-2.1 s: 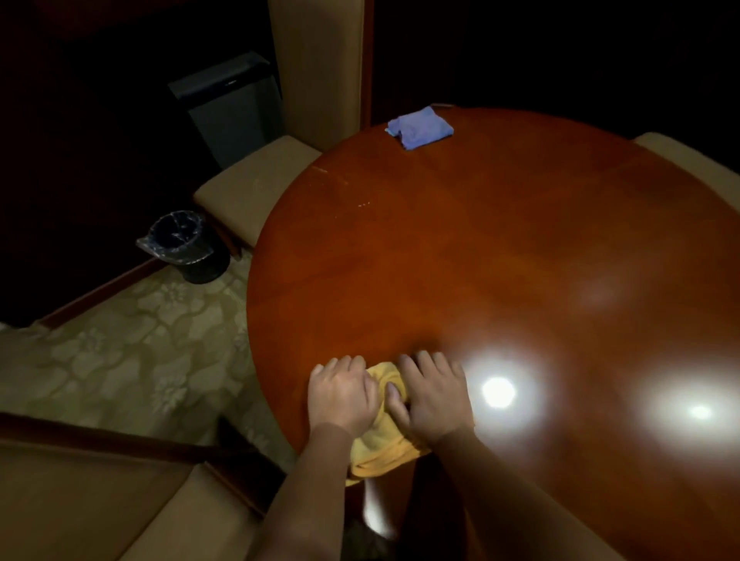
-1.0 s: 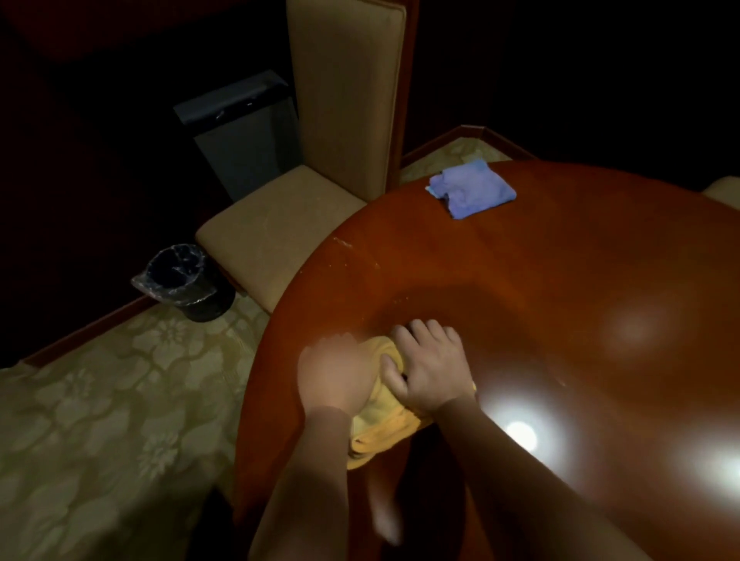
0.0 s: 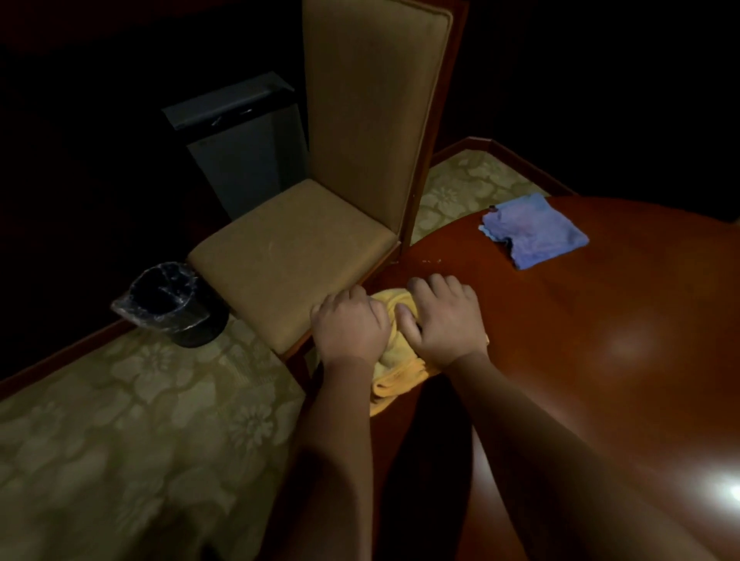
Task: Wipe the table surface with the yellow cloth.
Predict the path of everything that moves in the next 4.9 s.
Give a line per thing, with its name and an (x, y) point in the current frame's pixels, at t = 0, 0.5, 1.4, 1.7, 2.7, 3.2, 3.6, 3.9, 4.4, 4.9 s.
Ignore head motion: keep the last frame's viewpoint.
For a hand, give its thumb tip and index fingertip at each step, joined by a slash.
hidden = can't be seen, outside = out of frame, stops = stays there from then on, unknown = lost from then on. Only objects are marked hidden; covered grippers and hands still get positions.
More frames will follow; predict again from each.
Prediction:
yellow cloth: (395, 347) (419, 493) (420, 286) (420, 261) (444, 331) outside outside outside (632, 515) (608, 479)
left hand: (367, 302)/(362, 321) (380, 435)/(374, 455) (396, 236)/(389, 249) (391, 218)/(387, 237) (425, 280)/(412, 297) (521, 494)/(497, 509) outside outside (614, 432)/(589, 443) (584, 411)/(563, 424)
right hand: (401, 302)/(416, 296) (420, 439)/(433, 414) (425, 242)/(438, 242) (416, 216)/(427, 217) (450, 287)/(469, 291) (563, 515)/(577, 495) outside outside (664, 467)/(671, 458) (636, 430)/(648, 427)

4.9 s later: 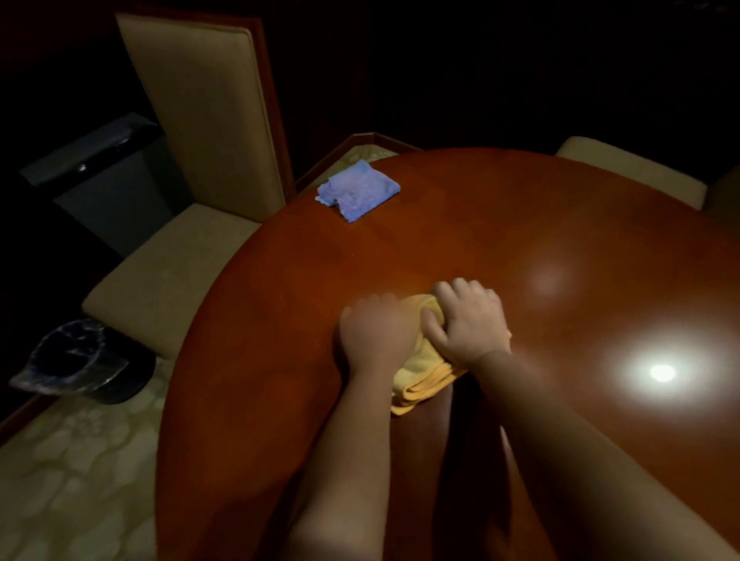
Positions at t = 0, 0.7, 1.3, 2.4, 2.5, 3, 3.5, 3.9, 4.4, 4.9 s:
yellow cloth: (422, 352) (313, 424) (312, 280) (275, 434) (272, 458) (261, 373) (279, 278) (286, 263) (284, 257) (281, 234)
left hand: (392, 307)/(389, 325) (286, 369)/(287, 386) (295, 238)/(293, 253) (236, 398)/(241, 420) (233, 419)/(237, 444) (238, 328)/(236, 348) (265, 235)/(263, 253) (274, 221)/(271, 237) (268, 214)/(269, 234) (263, 191)/(268, 214)
right hand: (426, 308)/(444, 306) (317, 379)/(338, 365) (319, 246)/(338, 247) (263, 390)/(285, 369) (260, 409)/(282, 387) (259, 326)/(285, 320) (285, 241)/(306, 244) (292, 228)/(311, 231) (287, 219)/(307, 223) (284, 197)/(302, 204)

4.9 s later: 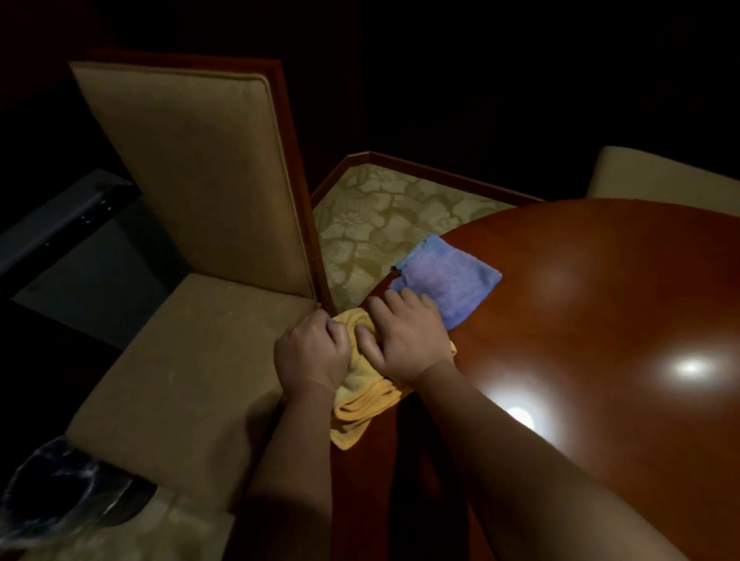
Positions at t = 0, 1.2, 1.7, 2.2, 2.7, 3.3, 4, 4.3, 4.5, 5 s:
yellow cloth: (361, 372) (293, 370) (338, 452) (333, 464) (337, 341) (415, 260) (384, 374) (387, 369) (382, 366) (388, 368)
left hand: (330, 317)/(331, 336) (256, 314)/(263, 337) (272, 369)/(285, 368) (246, 407)/(271, 417) (279, 276)/(306, 286) (348, 192)/(363, 223) (335, 345)/(331, 349) (358, 339)/(354, 316) (350, 305)/(367, 273) (378, 323)/(384, 285)
right hand: (358, 320)/(379, 319) (302, 300)/(324, 297) (381, 377)/(407, 388) (368, 427)/(344, 414) (401, 300)/(384, 333) (509, 235)/(498, 245) (421, 402)/(437, 405) (445, 362)/(475, 348) (440, 335)/(462, 312) (421, 348)/(458, 322)

